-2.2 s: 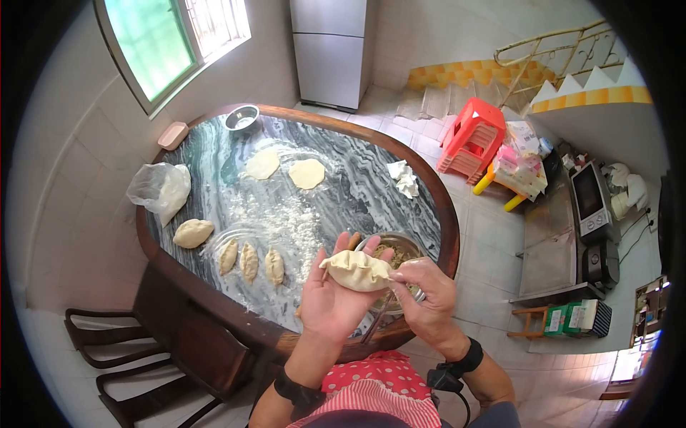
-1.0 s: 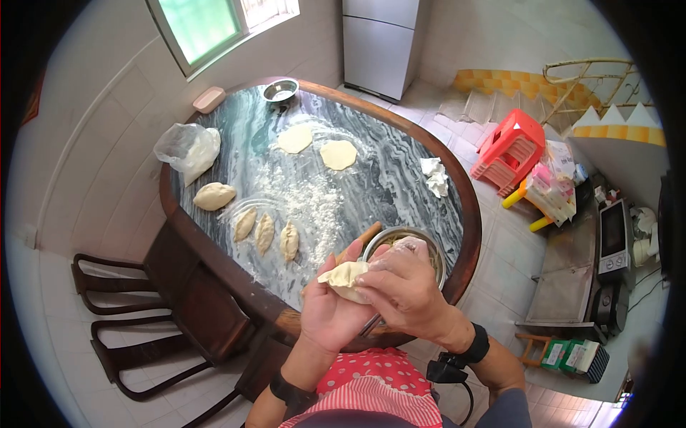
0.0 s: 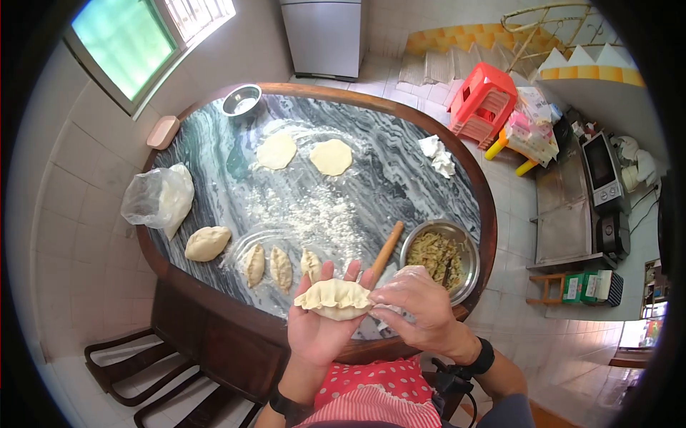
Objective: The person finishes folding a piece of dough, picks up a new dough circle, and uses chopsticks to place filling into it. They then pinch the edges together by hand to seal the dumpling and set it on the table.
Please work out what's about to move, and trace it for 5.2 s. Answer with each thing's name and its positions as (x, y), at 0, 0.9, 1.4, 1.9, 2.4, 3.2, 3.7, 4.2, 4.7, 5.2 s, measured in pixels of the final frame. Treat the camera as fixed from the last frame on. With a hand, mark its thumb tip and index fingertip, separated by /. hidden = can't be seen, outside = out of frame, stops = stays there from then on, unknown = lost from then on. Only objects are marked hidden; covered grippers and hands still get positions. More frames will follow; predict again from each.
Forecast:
large pleated dumpling: (334, 299) (302, 295) (298, 298) (267, 275) (239, 266) (202, 253) (205, 250) (217, 248) (208, 247) (213, 251)
left hand: (304, 279)/(326, 263) (282, 270)/(310, 258) (277, 271)/(313, 260) (265, 252)/(295, 248) (217, 236)/(230, 239) (210, 235)/(230, 233) (212, 234)/(235, 232) (209, 223)/(231, 218) (210, 228)/(231, 219) (207, 225)/(225, 216)
right hand: (377, 311)/(380, 298) (324, 312)/(319, 298) (313, 316)/(303, 296) (265, 286)/(259, 272) (202, 257)/(197, 243) (196, 266)/(191, 250) (195, 259)/(192, 244) (217, 269)/(217, 249) (214, 272)/(213, 253) (212, 272)/(212, 255)

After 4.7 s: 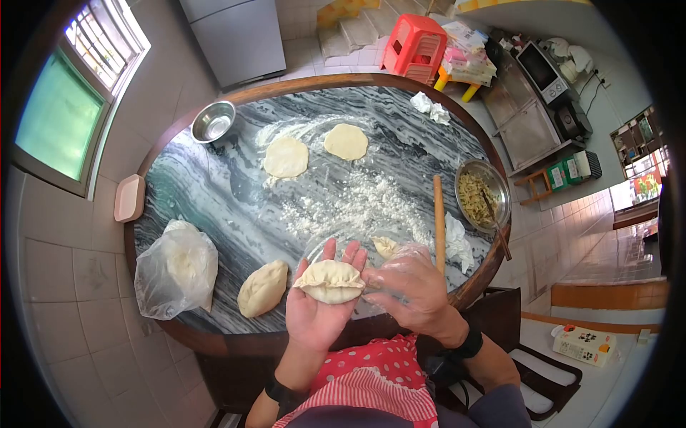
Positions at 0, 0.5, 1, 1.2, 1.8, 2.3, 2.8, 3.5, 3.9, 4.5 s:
left hand: (303, 263)/(330, 239) (300, 261)/(328, 238) (307, 255)/(343, 234) (308, 254)/(346, 235) (305, 252)/(345, 234) (309, 255)/(349, 239) (314, 256)/(353, 239) (308, 255)/(340, 234) (303, 251)/(329, 226) (302, 258)/(333, 235)
right hand: (369, 300)/(370, 278) (369, 301)/(373, 282) (349, 301)/(347, 283) (347, 295)/(343, 282) (342, 290)/(337, 278) (336, 291)/(330, 278) (334, 292)/(333, 281) (344, 285)/(341, 273) (363, 282)/(362, 270) (346, 296)/(338, 281)

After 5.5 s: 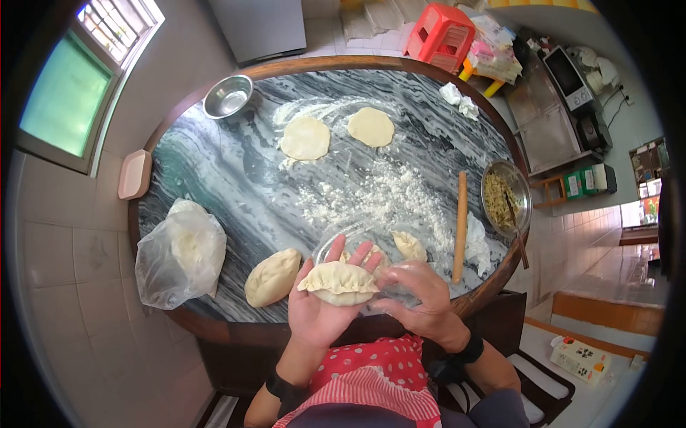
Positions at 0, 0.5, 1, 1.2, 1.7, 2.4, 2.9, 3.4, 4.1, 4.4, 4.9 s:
large pleated dumpling: (340, 282) (341, 286) (376, 272) (380, 264) (355, 210) (348, 218) (351, 224) stops
pleated dumpling: (409, 247) (409, 247) (409, 247) (409, 247) (409, 247) (409, 247) (409, 247) (406, 242) (425, 242) (408, 219) (412, 224)
left hand: (307, 259)/(339, 235) (309, 261)/(344, 237) (337, 256)/(378, 259) (330, 255)/(366, 259) (276, 241)/(302, 233) (340, 233)/(333, 203) (329, 232)/(322, 200) (345, 280)/(336, 249) (354, 278)/(346, 251) (346, 272)/(333, 249) (309, 267)/(299, 246)
right hand: (376, 304)/(381, 275) (376, 310)/(384, 276) (368, 283)/(366, 250) (389, 246)/(367, 241) (359, 220)/(347, 198) (362, 229)/(348, 202) (393, 212)/(385, 185) (405, 259)/(409, 227) (429, 241)/(422, 232) (409, 228)/(412, 208) (393, 153)/(391, 134)

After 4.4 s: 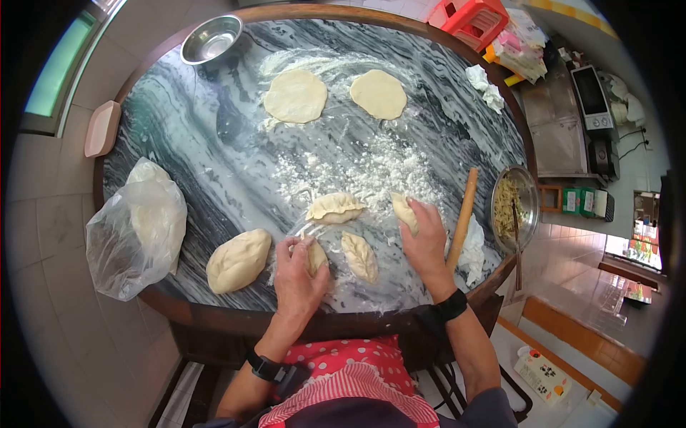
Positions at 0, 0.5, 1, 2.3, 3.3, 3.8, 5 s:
flat dough circle: (377, 94) (377, 94) (377, 94) (434, 290) (506, 311) (497, 308) (502, 290)
left hand: (323, 267)/(311, 239) (278, 270)/(268, 240) (243, 229)/(236, 209) (391, 247)/(445, 239) (458, 293)/(491, 275) (478, 288)/(509, 273) (501, 285)/(502, 268)
right hand: (405, 225)/(413, 202) (405, 134)/(407, 111) (389, 92)/(406, 87) (462, 281)/(458, 268) (527, 320)/(528, 309) (526, 285)/(525, 271) (518, 271)/(506, 264)

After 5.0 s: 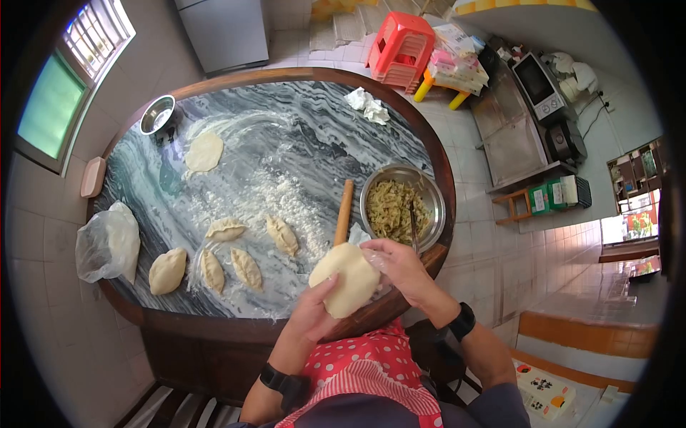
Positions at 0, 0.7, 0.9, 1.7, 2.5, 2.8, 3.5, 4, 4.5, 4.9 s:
flat dough circle: (345, 279) (336, 264) (332, 253) (315, 233) (348, 229) (353, 230) (365, 226) (373, 219) (390, 196) (421, 202)
pair of dark chopsticks: (414, 230) (414, 230) (415, 244) (434, 245) (461, 226) (458, 235) (446, 224) (459, 229) (490, 226) (481, 232)
clump of vegetable filling: hidden hidden hidden hidden hidden hidden (410, 206) (418, 209) (447, 193) (425, 202)
left hand: (335, 272)/(353, 260) (295, 252)/(318, 225) (311, 247)/(326, 221) (266, 227)/(302, 198) (288, 219)/(337, 201) (300, 219)/(347, 204) (318, 209)/(359, 198) (327, 202)/(368, 191) (349, 181)/(379, 171) (379, 184)/(414, 176)
right hand: (364, 258)/(358, 255) (404, 259)/(401, 249) (432, 261)/(424, 245) (436, 245)/(436, 233) (468, 221)/(463, 219) (467, 230)/(460, 228) (464, 215)/(453, 217) (481, 223)/(469, 224) (519, 225)/(506, 226) (503, 224)/(496, 225)

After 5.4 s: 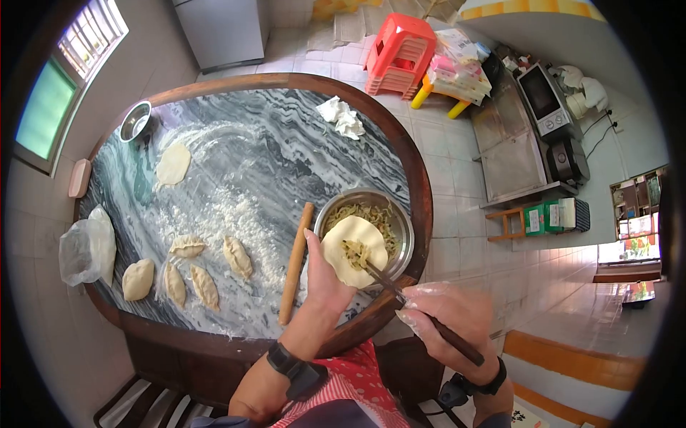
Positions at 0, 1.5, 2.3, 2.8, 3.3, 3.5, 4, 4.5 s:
flat dough circle: (355, 251) (297, 259) (313, 241) (354, 236) (370, 246) (359, 246) (344, 247) (343, 247)
pair of dark chopsticks: (420, 310) (414, 254) (439, 268) (475, 270) (435, 292) (437, 302) (422, 302) (400, 307)
clump of vegetable filling: (355, 254) (298, 261) (314, 243) (355, 238) (370, 246) (358, 247) (339, 249) (337, 246)
clump of vegetable filling: hidden (374, 234) (383, 240) (414, 231) (370, 239) (358, 241) (338, 244) (337, 242)
left hand: (308, 229)/(356, 216) (249, 241)/(291, 229) (264, 220)/(311, 209) (307, 214)/(344, 203) (326, 220)/(370, 213) (316, 222)/(361, 213) (303, 224)/(333, 208) (297, 224)/(326, 205)
right hand: (408, 312)/(420, 299) (428, 243)/(415, 247) (469, 261)/(449, 263) (514, 270)/(492, 272) (442, 289)/(442, 284) (442, 305)/(445, 299) (430, 307)/(433, 301) (410, 310)/(414, 304)

